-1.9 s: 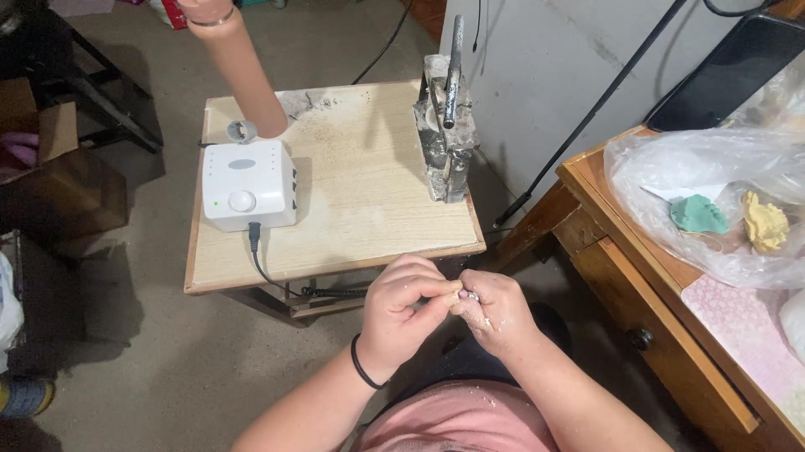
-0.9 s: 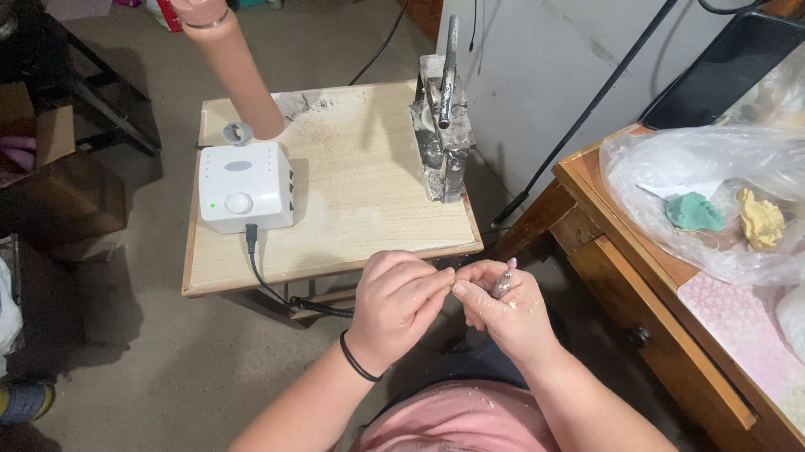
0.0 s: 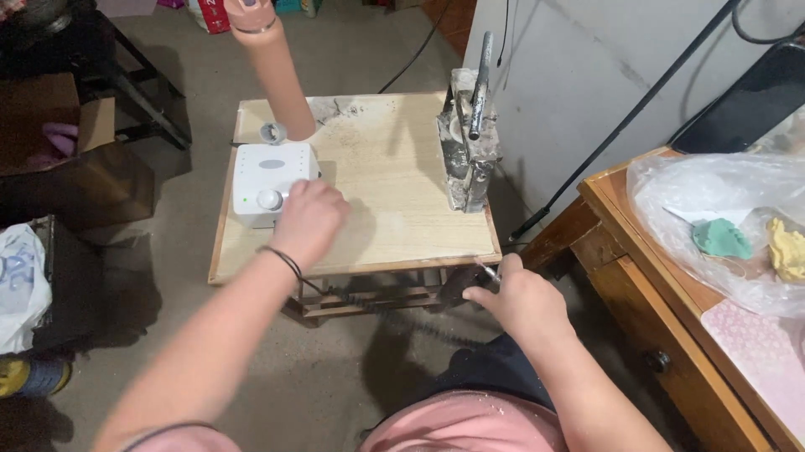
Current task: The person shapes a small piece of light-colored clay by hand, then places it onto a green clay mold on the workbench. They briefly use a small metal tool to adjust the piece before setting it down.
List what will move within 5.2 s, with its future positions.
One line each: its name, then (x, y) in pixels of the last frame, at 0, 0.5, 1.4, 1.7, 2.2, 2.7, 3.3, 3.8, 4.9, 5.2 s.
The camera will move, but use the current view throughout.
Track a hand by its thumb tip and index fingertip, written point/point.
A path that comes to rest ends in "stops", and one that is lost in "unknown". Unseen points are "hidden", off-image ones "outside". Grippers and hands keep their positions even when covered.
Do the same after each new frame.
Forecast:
dark gray rotary handpiece: (493, 275) (497, 257) (390, 207) (369, 199) (358, 209) (358, 209) hidden hidden hidden hidden
left hand: (341, 212)/(342, 217) (304, 223)/(320, 221) (399, 245)/(398, 242) (375, 227)/(372, 226) (626, 337)/(627, 336) (672, 329)/(671, 320) outside outside outside outside
right hand: (471, 295)/(504, 284) (459, 272)/(479, 266) (490, 235)/(507, 241) (502, 253)/(491, 224) (456, 290)/(446, 268) (655, 343)/(657, 308) outside outside outside outside

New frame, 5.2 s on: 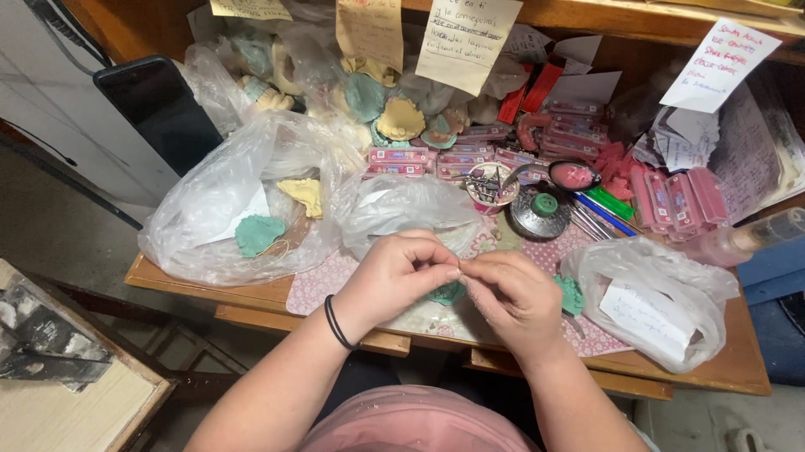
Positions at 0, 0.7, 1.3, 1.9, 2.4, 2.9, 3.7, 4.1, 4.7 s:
small light-colored tooth-shaped piece: (460, 271) (456, 267) (446, 293) (438, 293) (438, 293) (439, 293) (452, 294) stops
green horseshoe-shaped dental mold: (445, 293) (445, 293) (442, 276) stops
left hand: (455, 271)/(456, 269) (452, 276)/(453, 264) (434, 309)/(435, 279) (435, 306)/(433, 276) (434, 300)/(433, 277) (429, 300)/(427, 284) (443, 302)/(433, 286) stops
right hand: (466, 273)/(460, 268) (464, 266)/(456, 262) (451, 301)/(451, 290) (446, 302)/(444, 292) (443, 299)/(443, 289) (446, 298)/(444, 287) (452, 295)/(448, 285) stops

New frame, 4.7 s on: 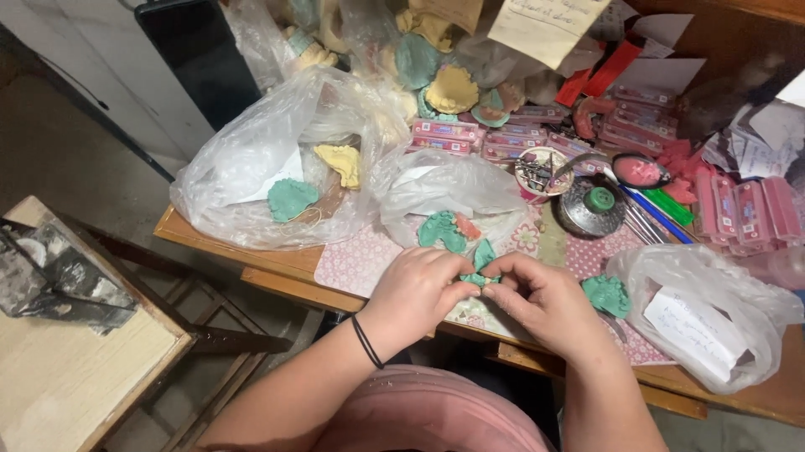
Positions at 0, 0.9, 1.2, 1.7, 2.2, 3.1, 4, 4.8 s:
left hand: (477, 288)/(470, 269) (464, 291)/(464, 270) (480, 296)/(480, 274) (478, 289)/(479, 280) (476, 288)/(479, 283) (475, 287)/(476, 277) (490, 279)/(492, 266) (513, 246)/(524, 244)
right hand: (490, 289)/(486, 275) (490, 289)/(482, 271) (495, 289)/(486, 266) (494, 289)/(488, 270) (496, 289)/(488, 270) (495, 282)/(490, 271) (502, 273)/(492, 268) (525, 273)/(510, 252)

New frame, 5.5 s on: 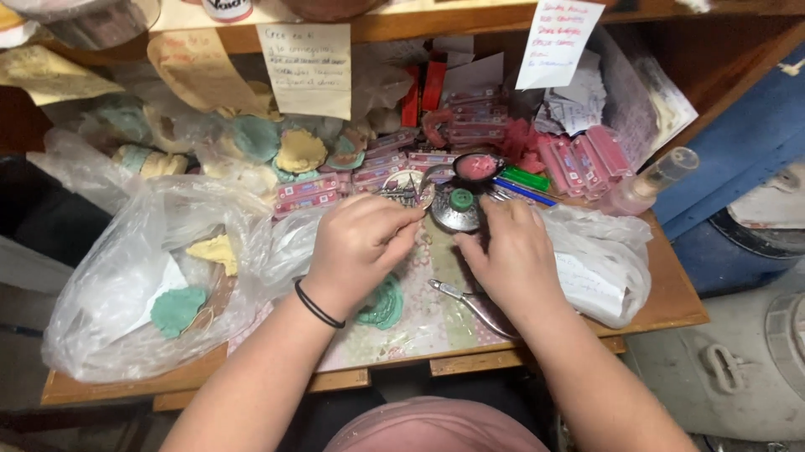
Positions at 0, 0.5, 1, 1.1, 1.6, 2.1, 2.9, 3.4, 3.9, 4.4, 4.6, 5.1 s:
small light-colored tooth-shaped piece: hidden (415, 216) hidden hidden hidden hidden (409, 232) stops
round metal alcohol burner: (457, 211) (454, 210) (462, 231) stops
small green burner cap: (462, 200) (461, 200) (468, 223) (468, 227) (465, 230) (532, 182) (528, 198) (525, 208) stops
green lighter: (525, 178) (525, 178) (525, 178) (525, 178) (525, 178) (525, 178) (509, 175) (522, 162) (496, 240) (499, 230) (552, 171) (524, 182)
left hand: (414, 220)/(420, 218) (401, 227)/(408, 225) (405, 231)/(413, 231) (407, 233)/(414, 233) (408, 235)/(416, 236) (407, 236)/(414, 235) (401, 235)/(407, 235) (401, 234)/(407, 233) stops
right hand: (463, 238)/(485, 200) (441, 240)/(479, 200) (452, 264)/(479, 200) (453, 270)/(475, 202) (458, 240)/(473, 219) (526, 195)/(534, 169) (525, 191)/(526, 183) (534, 185)/(541, 164) (504, 240)/(482, 219) (484, 239)/(492, 226) (542, 177)/(557, 165) (535, 190)/(533, 183)

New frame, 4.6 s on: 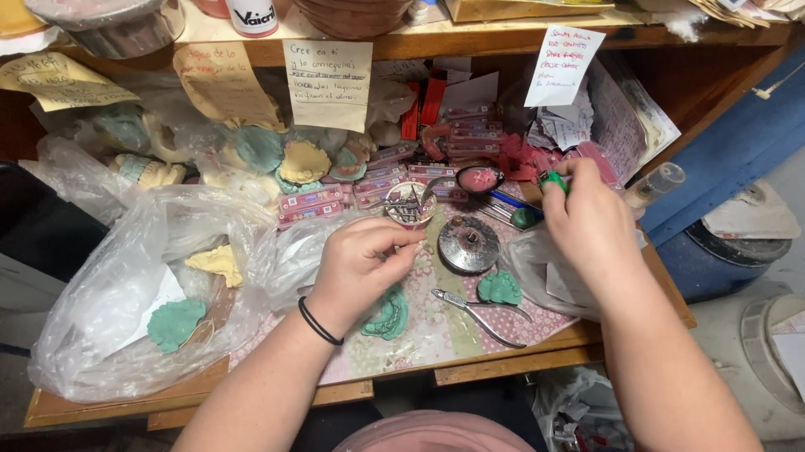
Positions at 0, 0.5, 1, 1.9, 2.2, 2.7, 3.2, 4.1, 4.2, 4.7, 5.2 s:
green lighter: (553, 182) (525, 193) (537, 201) stops
thin metal sculpting tool: hidden hidden hidden hidden hidden (497, 205) (595, 196) (530, 269) stops
right hand: (546, 188)/(559, 176) (536, 201)/(535, 194) (533, 254)/(538, 253) (508, 216)/(512, 209) (506, 216)/(506, 214) (499, 223)/(516, 220) (577, 191)/(584, 187) (523, 263)/(510, 257) (527, 262)/(514, 257) stops

